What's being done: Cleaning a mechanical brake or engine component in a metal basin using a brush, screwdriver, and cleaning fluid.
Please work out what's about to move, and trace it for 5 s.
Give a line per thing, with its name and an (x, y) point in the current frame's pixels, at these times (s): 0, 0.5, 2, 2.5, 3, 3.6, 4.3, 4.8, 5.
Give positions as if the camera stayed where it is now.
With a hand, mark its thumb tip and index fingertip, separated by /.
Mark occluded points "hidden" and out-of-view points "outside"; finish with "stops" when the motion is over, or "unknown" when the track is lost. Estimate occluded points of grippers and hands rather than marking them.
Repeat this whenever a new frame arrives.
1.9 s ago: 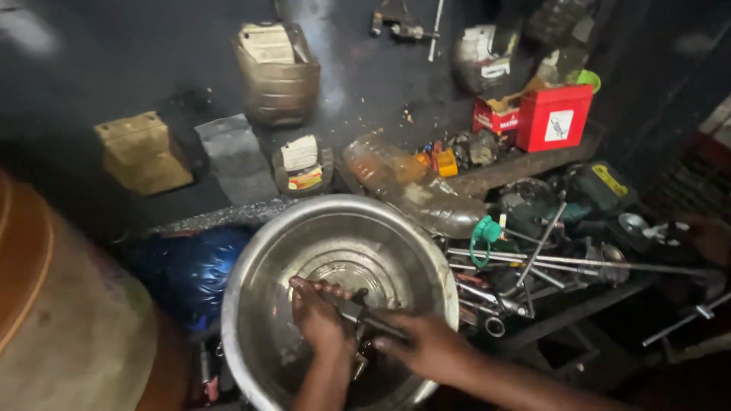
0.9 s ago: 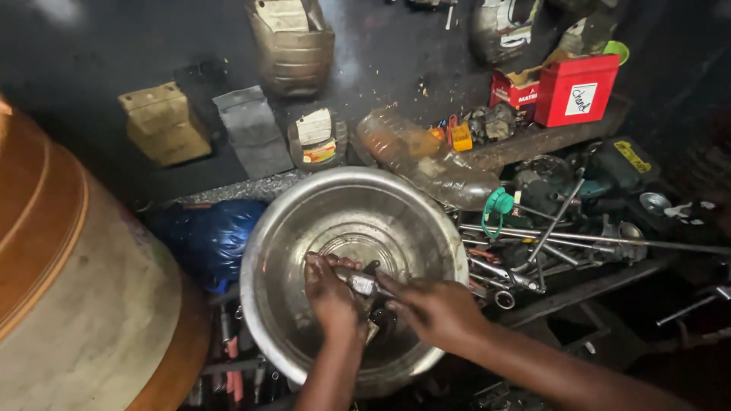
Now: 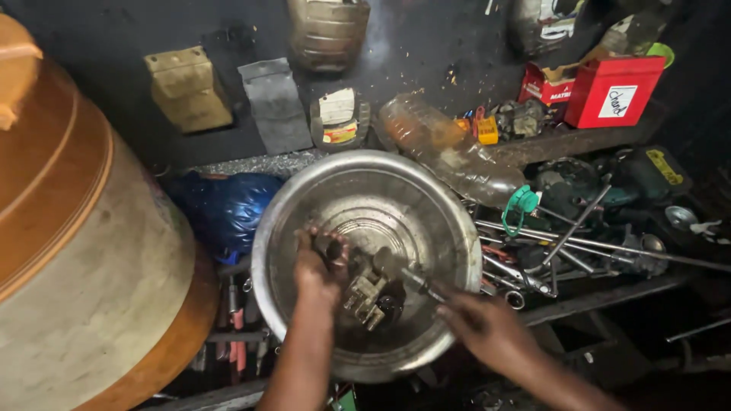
black-handled cleaning brush: (429, 289) (437, 295) hidden (447, 313) stops
small dark cylindrical metal part: (330, 248) (341, 244) outside hidden hidden hidden hidden hidden hidden
white rag with black stripes: hidden hidden hidden hidden hidden hidden (616, 299) (489, 312) (506, 281)
left hand: (300, 230)/(318, 231) (344, 220)/(346, 234) (312, 264)/(334, 255) (261, 321)/(314, 265) (240, 319)/(309, 259) (237, 320)/(309, 257) (257, 308)/(329, 256) (389, 278)/(393, 267) (388, 279)/(386, 271)
right hand: (441, 316)/(433, 285) (455, 314)/(447, 285) outside unknown

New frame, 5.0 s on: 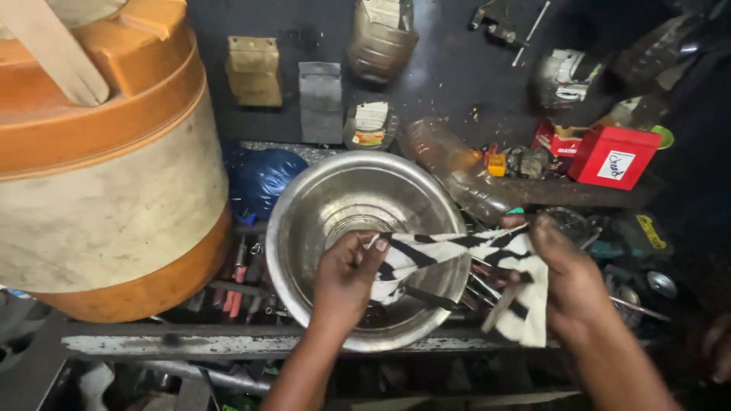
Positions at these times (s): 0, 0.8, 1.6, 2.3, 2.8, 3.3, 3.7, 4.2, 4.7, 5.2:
white rag with black stripes: (474, 265) (542, 259) (403, 340) (360, 315) (363, 339) (292, 360) (422, 269) (458, 286) (425, 326) (551, 263)
left hand: (380, 245)/(380, 240) (428, 262)/(427, 247) (413, 251)/(418, 230) (368, 271)/(381, 235) (340, 293)/(377, 262) (268, 307)/(356, 195) (264, 298)/(351, 193) outside/(356, 234) (370, 275)/(379, 235) outside/(477, 315)
right hand: (540, 226)/(509, 228) (550, 186)/(544, 187) (400, 322)/(400, 226) (362, 314)/(374, 242) (425, 242)/(419, 238) (436, 337)/(405, 312) (418, 337)/(402, 293) (472, 272)/(454, 269) (407, 361)/(426, 312) (494, 311)/(476, 275)

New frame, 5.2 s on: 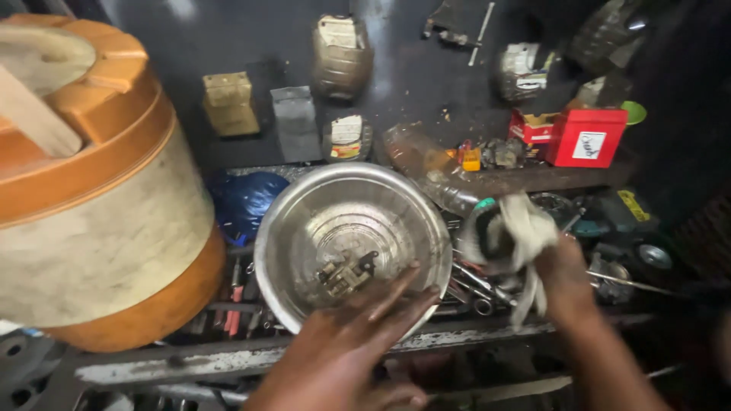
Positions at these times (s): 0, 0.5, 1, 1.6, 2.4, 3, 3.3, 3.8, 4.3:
white rag with black stripes: (514, 245) (406, 308) (404, 333) (353, 309) (379, 261) (381, 251) (346, 240) (463, 271) (442, 276)
left hand: (426, 394)/(437, 299) (407, 392)/(420, 340) (421, 397)/(468, 355) (390, 252)/(364, 205) (353, 247)/(369, 243) (379, 242)/(391, 234) (351, 240)/(375, 245) (474, 282)/(461, 247) (453, 277)/(438, 247)
right hand: (466, 297)/(448, 264) (424, 341)/(392, 317) (437, 345)/(409, 324) (366, 352)/(356, 307) (394, 331)/(380, 304) (484, 300)/(412, 243) (524, 245)/(423, 232) (436, 248)/(404, 226) (444, 245)/(377, 238)

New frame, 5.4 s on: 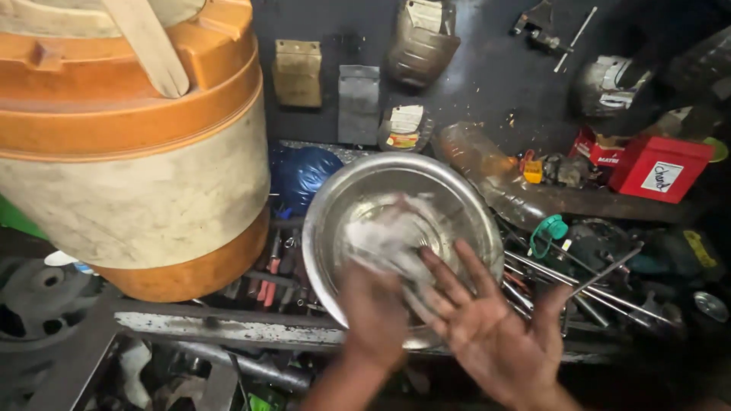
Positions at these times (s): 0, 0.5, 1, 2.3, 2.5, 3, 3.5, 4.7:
white rag with black stripes: (391, 242) (569, 266) (420, 381) (476, 317) (411, 324) (417, 314) (408, 355) (292, 325)
left hand: (388, 262)/(412, 235) (449, 333)/(448, 258) unknown
right hand: (561, 290)/(470, 266) (588, 271)/(560, 259) (432, 394)/(418, 373) (496, 351)/(478, 318) (438, 383)/(422, 345) (487, 283)/(438, 270) (448, 353)/(415, 354) (544, 258)/(529, 262)

